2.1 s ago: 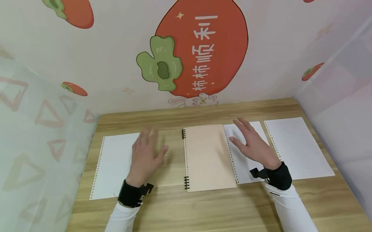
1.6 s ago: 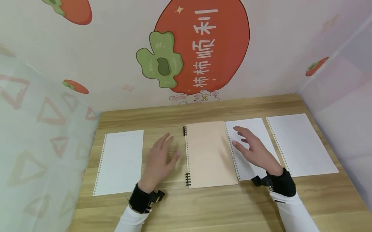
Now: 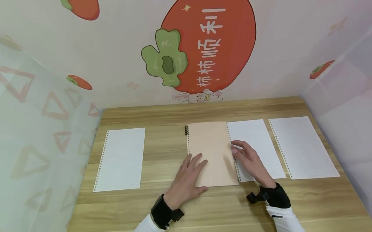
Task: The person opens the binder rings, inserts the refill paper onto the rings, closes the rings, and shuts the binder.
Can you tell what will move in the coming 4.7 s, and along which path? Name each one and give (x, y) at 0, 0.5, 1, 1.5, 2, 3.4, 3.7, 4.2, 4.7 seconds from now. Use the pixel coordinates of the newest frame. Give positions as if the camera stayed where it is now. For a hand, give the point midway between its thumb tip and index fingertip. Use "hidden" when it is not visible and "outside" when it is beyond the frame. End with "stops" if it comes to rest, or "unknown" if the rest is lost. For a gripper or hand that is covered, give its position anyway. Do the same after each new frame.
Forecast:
tan ring binder notebook: (212, 154) (212, 154) (212, 154) (211, 153) (211, 153) (209, 151) (207, 151) (203, 153) (198, 153)
left hand: (204, 176) (204, 176) (203, 175) (203, 176) (202, 175) (203, 167) (198, 162) (181, 152) (169, 152)
right hand: (230, 147) (230, 146) (229, 146) (230, 148) (231, 149) (221, 147) (213, 145) (193, 155) (192, 168)

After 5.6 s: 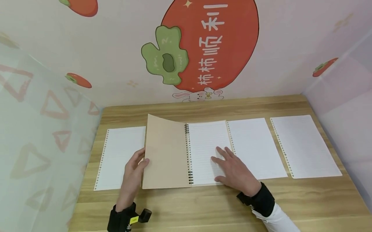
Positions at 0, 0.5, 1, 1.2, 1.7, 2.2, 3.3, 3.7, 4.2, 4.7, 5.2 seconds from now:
left hand: (144, 153) (141, 156) (140, 160) (141, 160) (141, 161) (140, 162) (141, 161) (141, 161) (144, 152) (160, 139) (171, 132)
right hand: (212, 169) (212, 170) (212, 170) (212, 170) (212, 170) (212, 170) (212, 170) (212, 170) (211, 164) (205, 146) (198, 133)

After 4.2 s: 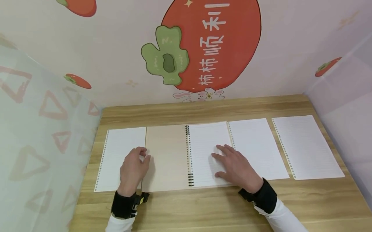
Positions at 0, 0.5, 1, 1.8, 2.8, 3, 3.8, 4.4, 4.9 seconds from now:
left hand: (145, 154) (161, 141) (172, 133) (181, 128) (183, 127) (184, 127) (184, 127) (182, 127) (181, 130)
right hand: (212, 165) (206, 148) (199, 134) (187, 126) stops

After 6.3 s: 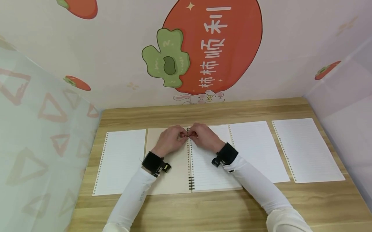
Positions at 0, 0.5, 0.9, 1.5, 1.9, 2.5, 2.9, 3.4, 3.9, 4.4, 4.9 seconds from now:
left hand: (184, 138) (185, 137) (185, 138) (184, 138) (185, 138) (183, 138) (183, 138) (183, 137) (180, 140) (180, 152) (182, 166)
right hand: (186, 137) (187, 137) (187, 137) (188, 137) (189, 137) (189, 137) (191, 137) (192, 137) (194, 139) (196, 150) (196, 165)

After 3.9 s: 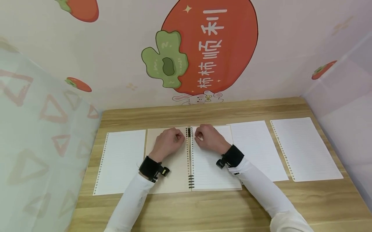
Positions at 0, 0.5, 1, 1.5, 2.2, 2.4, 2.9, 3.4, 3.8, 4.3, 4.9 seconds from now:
left hand: (180, 140) (179, 151) (182, 166) (185, 176) stops
right hand: (193, 138) (196, 149) (196, 165) (193, 174) (189, 177) stops

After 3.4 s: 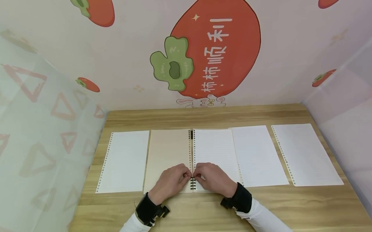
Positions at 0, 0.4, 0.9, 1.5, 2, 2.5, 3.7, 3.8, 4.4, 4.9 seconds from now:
left hand: (188, 179) (189, 179) (189, 179) (188, 178) (188, 184) (189, 188) (188, 192) stops
right hand: (191, 180) (191, 180) (191, 180) (192, 179) (191, 184) (190, 188) (192, 191) stops

